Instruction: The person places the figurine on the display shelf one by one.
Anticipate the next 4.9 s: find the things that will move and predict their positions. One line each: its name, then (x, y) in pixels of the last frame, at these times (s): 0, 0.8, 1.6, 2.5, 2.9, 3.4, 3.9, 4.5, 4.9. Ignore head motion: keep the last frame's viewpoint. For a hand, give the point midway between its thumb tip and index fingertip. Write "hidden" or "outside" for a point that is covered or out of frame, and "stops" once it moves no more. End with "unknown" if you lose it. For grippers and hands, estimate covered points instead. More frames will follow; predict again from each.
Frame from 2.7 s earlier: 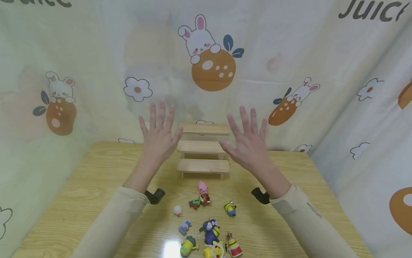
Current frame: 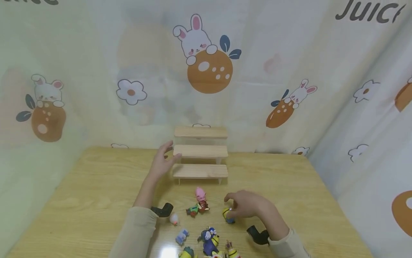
small yellow minion figurine in overalls: (229, 215) (226, 211) (227, 196) (225, 201) (224, 197) (225, 193) (224, 193) (224, 193) (221, 187)
right hand: (232, 207) (229, 209) (228, 198) (228, 199) (228, 197) (228, 192) (227, 192) (228, 191) (227, 184)

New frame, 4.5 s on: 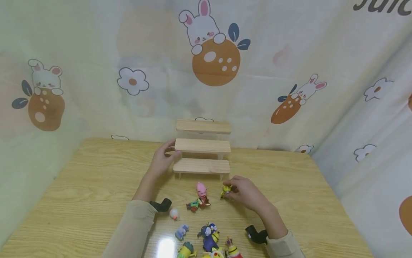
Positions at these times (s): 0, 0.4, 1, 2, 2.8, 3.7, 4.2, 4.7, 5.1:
small yellow minion figurine in overalls: (226, 190) (224, 183) (219, 164) (194, 120) (184, 120) stops
right hand: (231, 188) (229, 180) (224, 160) (200, 119) (191, 117) (192, 118) (208, 130) (206, 179) (205, 186)

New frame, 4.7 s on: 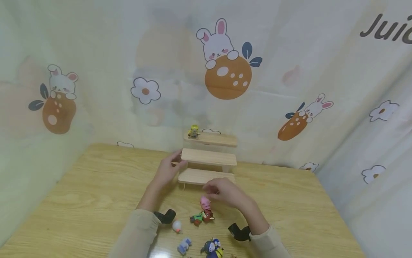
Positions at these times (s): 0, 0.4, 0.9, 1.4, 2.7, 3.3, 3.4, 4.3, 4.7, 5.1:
pink pig figurine: (205, 202) (205, 202) (205, 202) (205, 202) (204, 201) (204, 193) (204, 192) (208, 143) (207, 137) (206, 137)
right hand: (212, 190) (210, 197) (210, 199) (209, 198) (209, 199) (209, 192) (209, 190) (213, 144) (212, 136) (212, 136)

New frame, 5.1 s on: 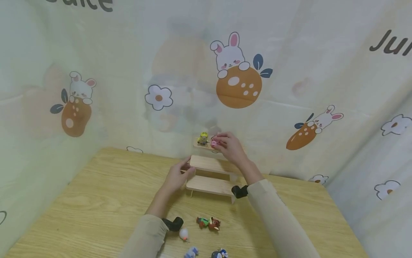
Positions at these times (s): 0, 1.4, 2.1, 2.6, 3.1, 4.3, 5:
fox figurine in green shirt: (209, 224) (209, 224) (209, 224) (209, 224) (206, 221) (212, 216) (212, 216)
right hand: (220, 142) (226, 147) (223, 181) (218, 210) (216, 216) (220, 212) (223, 213)

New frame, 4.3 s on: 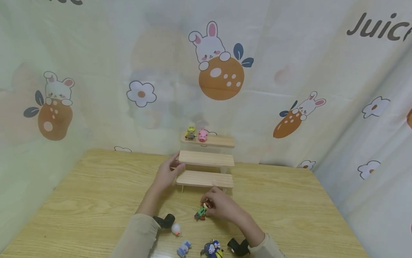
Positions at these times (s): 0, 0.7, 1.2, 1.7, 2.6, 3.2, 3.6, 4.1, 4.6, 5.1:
fox figurine in green shirt: (203, 209) (203, 209) (202, 208) (201, 209) (201, 205) (204, 202) (204, 202) (205, 201) (203, 183) (196, 167)
right hand: (210, 205) (214, 206) (210, 200) (209, 200) (208, 197) (210, 197) (209, 198) (210, 197) (209, 179) (201, 162)

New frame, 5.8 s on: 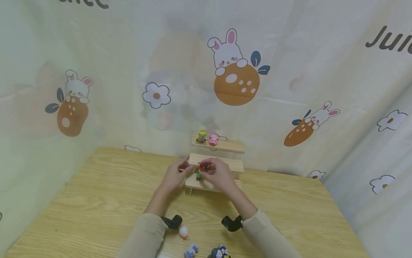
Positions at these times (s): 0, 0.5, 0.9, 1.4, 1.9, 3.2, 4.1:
right hand: (207, 167) (206, 167) (207, 166) (206, 167) (206, 167) (225, 216) (220, 253)

